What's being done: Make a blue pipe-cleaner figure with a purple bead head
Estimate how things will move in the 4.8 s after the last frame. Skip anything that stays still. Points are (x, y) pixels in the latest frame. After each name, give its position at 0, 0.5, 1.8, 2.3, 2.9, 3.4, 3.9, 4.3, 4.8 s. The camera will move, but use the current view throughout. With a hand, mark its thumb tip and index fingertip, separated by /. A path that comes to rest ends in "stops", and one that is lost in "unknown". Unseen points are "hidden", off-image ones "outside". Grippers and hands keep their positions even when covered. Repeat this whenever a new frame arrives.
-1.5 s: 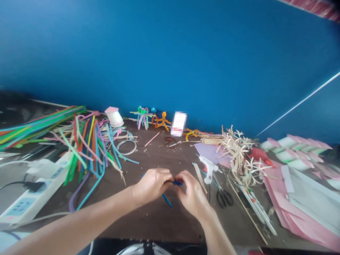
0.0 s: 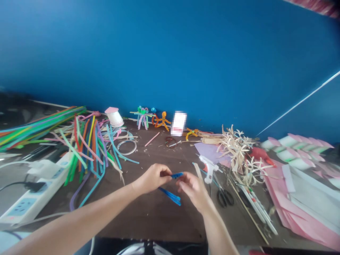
left hand: (172, 178)/(172, 179) (175, 180)/(172, 183) (171, 180)/(173, 181) (173, 182)/(169, 185) (171, 177)/(172, 177) (172, 177)/(173, 178) (175, 179)/(173, 182) (175, 183)/(169, 186) (172, 176)/(173, 177)
right hand: (181, 182)/(177, 176) (180, 182)/(175, 174) (179, 184)/(175, 179) (176, 185)/(177, 185) (176, 184)/(175, 179) (177, 179)/(177, 181) (177, 178)/(179, 180) (178, 180)/(181, 181) (181, 181)/(181, 175)

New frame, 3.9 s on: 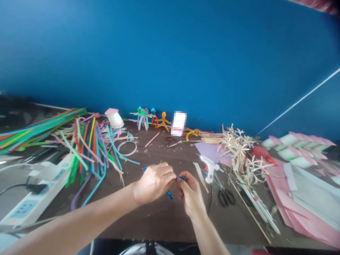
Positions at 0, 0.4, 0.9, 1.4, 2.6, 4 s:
blue pipe-cleaner figure with purple head: (167, 188) (168, 187) (166, 184) (166, 186) (162, 181) (171, 161)
left hand: (175, 179)/(174, 182) (175, 183)/(170, 186) (173, 176)/(173, 178) (172, 180)/(174, 180) (174, 174)/(179, 171) (169, 161)/(172, 162)
right hand: (178, 178)/(180, 180) (178, 180)/(181, 181) (182, 181)/(182, 175) (182, 183)/(177, 181) (175, 179)/(176, 183) (174, 161)/(171, 166)

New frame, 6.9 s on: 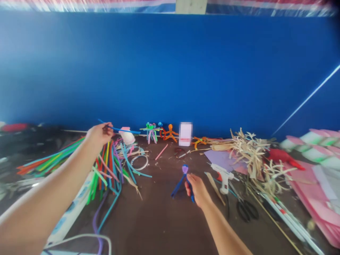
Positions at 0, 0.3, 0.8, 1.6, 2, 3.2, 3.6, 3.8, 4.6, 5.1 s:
blue pipe-cleaner figure with purple head: (184, 179) (186, 183) (187, 183) (179, 175) (182, 180) (180, 186) (180, 186) (180, 184) (181, 185) (181, 187)
long blue pipe cleaner: hidden (180, 205) (208, 215) (216, 210) (210, 223) (202, 205) (201, 206) (200, 205) (209, 229) (214, 233)
right hand: (187, 174)/(187, 183) (192, 177)/(193, 181) (199, 194)/(195, 187) (210, 193)/(207, 186) (194, 195)/(190, 188) (197, 196)/(188, 191) (187, 191)/(186, 193) (192, 192)/(191, 196) (188, 192)/(186, 192) (189, 194)/(183, 193)

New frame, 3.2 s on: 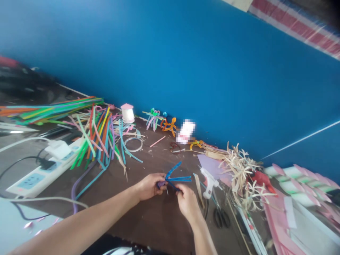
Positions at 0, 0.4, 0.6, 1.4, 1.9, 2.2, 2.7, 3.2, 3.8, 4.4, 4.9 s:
long blue pipe cleaner: (183, 202) (183, 203) (182, 202) (186, 225) (190, 230) (190, 232) (191, 233) hidden hidden hidden hidden
left hand: (166, 181)/(167, 180) (166, 182)/(168, 181) (167, 182)/(168, 179) (170, 182)/(169, 181) (171, 183)/(170, 182) (172, 182)/(170, 182) (172, 183)/(171, 184) (171, 185)/(171, 185) stops
right hand: (181, 193)/(173, 185) (174, 186)/(171, 186) (178, 187)/(176, 191) (175, 186)/(172, 186) (176, 189)/(170, 187) (176, 190)/(170, 188) (175, 189)/(170, 188) (175, 190)/(171, 191) (177, 190)/(173, 193) (176, 190)/(173, 194) (177, 193)/(174, 196)

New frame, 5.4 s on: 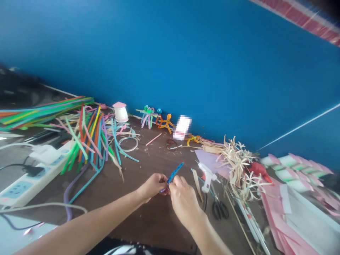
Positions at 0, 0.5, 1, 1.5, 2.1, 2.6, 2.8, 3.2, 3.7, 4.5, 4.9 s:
blue pipe-cleaner figure with purple head: (170, 179) (170, 181) (169, 182) (167, 182) (169, 183) (167, 183) (166, 177) (166, 173) (167, 176) (167, 182) (166, 177)
long blue pipe cleaner: hidden hidden hidden hidden (194, 213) (205, 219) (211, 218) (192, 226) (198, 234) (223, 196) (202, 178)
left hand: (170, 186)/(169, 185) (171, 185)/(168, 186) (169, 186)/(168, 185) (168, 187)/(166, 188) (164, 188)/(165, 188) (166, 184)/(167, 184) (165, 179)/(167, 178) (164, 175)/(162, 178) (162, 179)/(164, 181) (163, 186)/(163, 185) (166, 180)/(164, 180)
right hand: (174, 189)/(171, 193) (172, 185)/(171, 186) (173, 185)/(170, 185) (170, 187)/(168, 189) (168, 186)/(166, 190) (166, 181)/(167, 183) (167, 179)/(169, 184) (170, 181)/(165, 182) (171, 179)/(167, 180) (177, 183)/(172, 179) (170, 179)/(169, 182)

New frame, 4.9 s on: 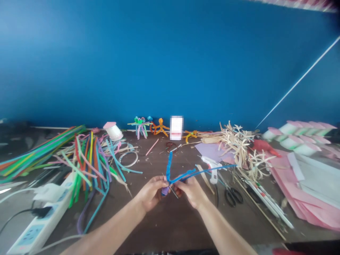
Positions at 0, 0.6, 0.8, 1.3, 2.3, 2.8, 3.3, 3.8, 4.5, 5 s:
blue pipe-cleaner figure with purple head: (169, 181) (169, 179) (169, 179) (173, 189) (167, 179) (168, 179) (170, 182) (169, 183) (169, 181) (169, 178)
long blue pipe cleaner: (205, 171) (212, 177) (216, 185) (188, 164) (222, 202) (214, 216) (208, 173) (195, 164) (209, 211) (216, 210)
left hand: (170, 184)/(169, 184) (168, 181)/(166, 183) (167, 182)/(167, 184) (170, 193)/(170, 192) (166, 180)/(165, 181) (166, 182)/(165, 183) (165, 188)/(166, 188) (165, 187)/(165, 188) (168, 184)/(165, 185) (169, 180)/(165, 182)
right hand: (174, 181)/(174, 184) (175, 187)/(172, 186) (174, 188)/(171, 189) (175, 187)/(174, 186) (174, 183)/(171, 185) (173, 189)/(168, 192) (178, 191)/(175, 192) (176, 189)/(171, 191) (177, 187)/(174, 191) (178, 188)/(176, 187)

